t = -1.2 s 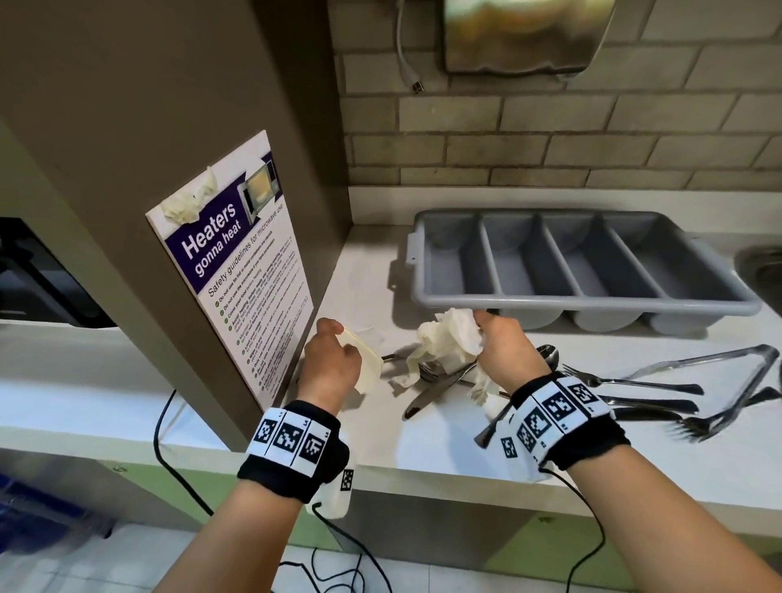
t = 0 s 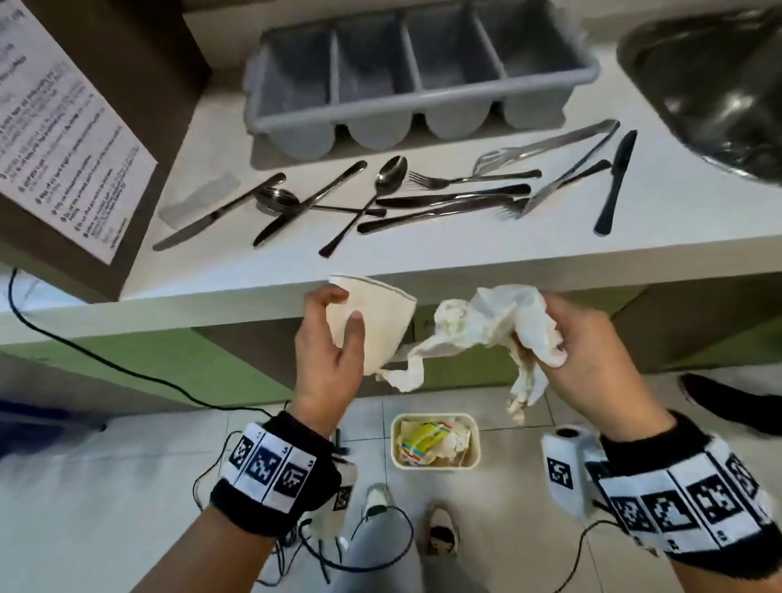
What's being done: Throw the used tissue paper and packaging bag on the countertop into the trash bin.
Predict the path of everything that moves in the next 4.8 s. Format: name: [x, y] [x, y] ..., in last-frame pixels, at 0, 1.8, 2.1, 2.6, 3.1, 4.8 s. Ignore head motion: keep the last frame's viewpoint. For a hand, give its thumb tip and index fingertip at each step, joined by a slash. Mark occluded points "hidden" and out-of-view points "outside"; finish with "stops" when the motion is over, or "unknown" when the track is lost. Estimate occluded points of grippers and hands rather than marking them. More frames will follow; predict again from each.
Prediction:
flattened cream paper cup: [373, 320] [424, 434] stops
crumpled white tissue: [495, 325] [440, 431] [436, 433] [443, 435] stops
left hand: [356, 320]/[350, 299] [426, 446]/[429, 429] [422, 447]/[425, 431] [420, 438]/[422, 422] unknown
right hand: [509, 340]/[496, 324] [435, 456]/[436, 432] [425, 461]/[429, 432] [442, 473]/[439, 440] unknown

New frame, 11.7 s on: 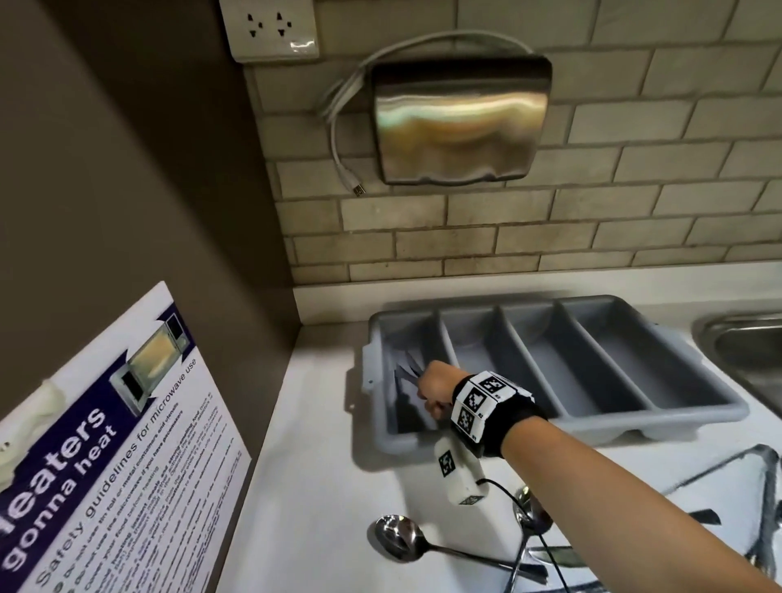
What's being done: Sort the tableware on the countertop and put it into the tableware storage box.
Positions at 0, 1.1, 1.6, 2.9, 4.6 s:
steel spoon: [450, 551] [450, 551] [451, 543] [386, 513] [475, 377]

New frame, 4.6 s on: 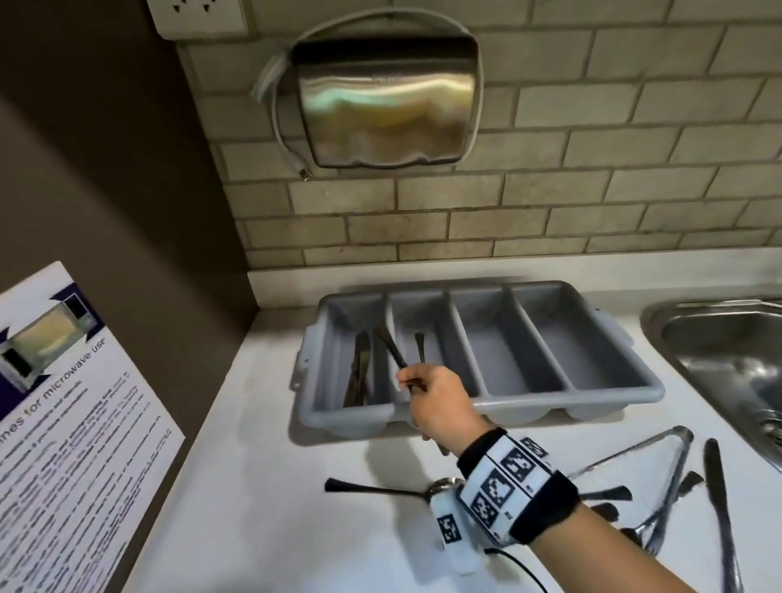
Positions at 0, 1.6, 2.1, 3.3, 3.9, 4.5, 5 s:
steel spoon: [397, 492] [397, 492] [408, 494] [387, 467] [297, 452] [306, 372] [377, 362]
steel table knife: hidden hidden [519, 517] [441, 419] [369, 335] [371, 364] [371, 364]

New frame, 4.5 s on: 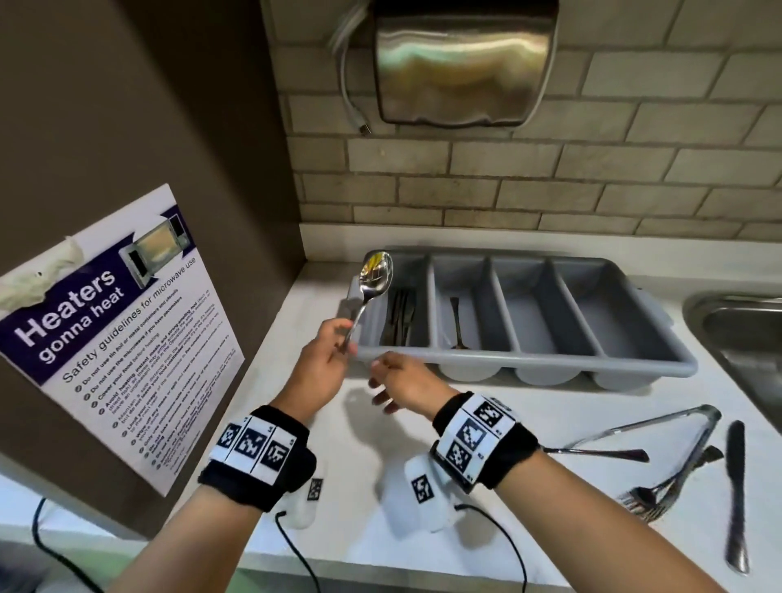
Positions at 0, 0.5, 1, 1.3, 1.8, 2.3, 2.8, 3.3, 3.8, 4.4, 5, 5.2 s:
steel spoon: [360, 308] [423, 305] [447, 311] [461, 314] stops
steel table knife: [737, 494] [737, 494] [737, 494] [737, 494] [737, 494] [737, 494] [720, 483] [722, 480] [738, 483] [633, 377] [473, 317] [424, 314]
steel fork: [574, 451] [574, 451] [574, 451] [574, 451] [574, 451] [574, 451] [711, 541] [680, 544] [668, 588] [629, 510] [427, 351] [393, 327]
left hand: [343, 357]/[360, 328] [410, 322]/[414, 307] unknown
right hand: [371, 362]/[364, 368] [441, 347]/[431, 345] unknown

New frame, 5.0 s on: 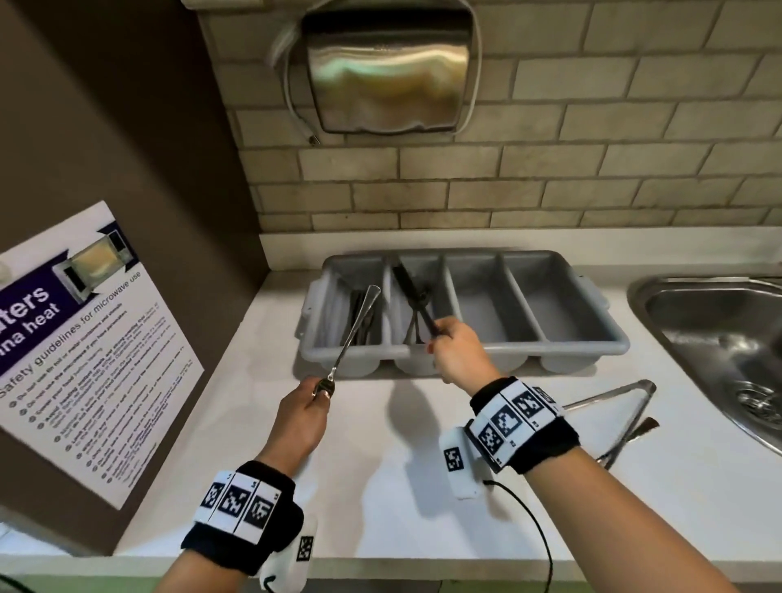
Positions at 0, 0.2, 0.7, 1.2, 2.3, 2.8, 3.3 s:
steel table knife: [424, 313] [381, 314] [357, 316] stops
steel fork: [348, 341] [328, 330] [376, 330] hidden [481, 314] stops
steel fork: [617, 446] [617, 446] [617, 446] [617, 446] [617, 446] [610, 456] [608, 470]
steel tongs: [611, 410] [611, 410] [611, 410] [611, 410] [611, 410] [599, 417] [591, 412]
left hand: [322, 391]/[332, 394] [308, 378]/[316, 380] [333, 341]/[342, 336] unknown
right hand: [431, 343]/[417, 338] [381, 325]/[380, 321] [407, 326]/[406, 325] unknown

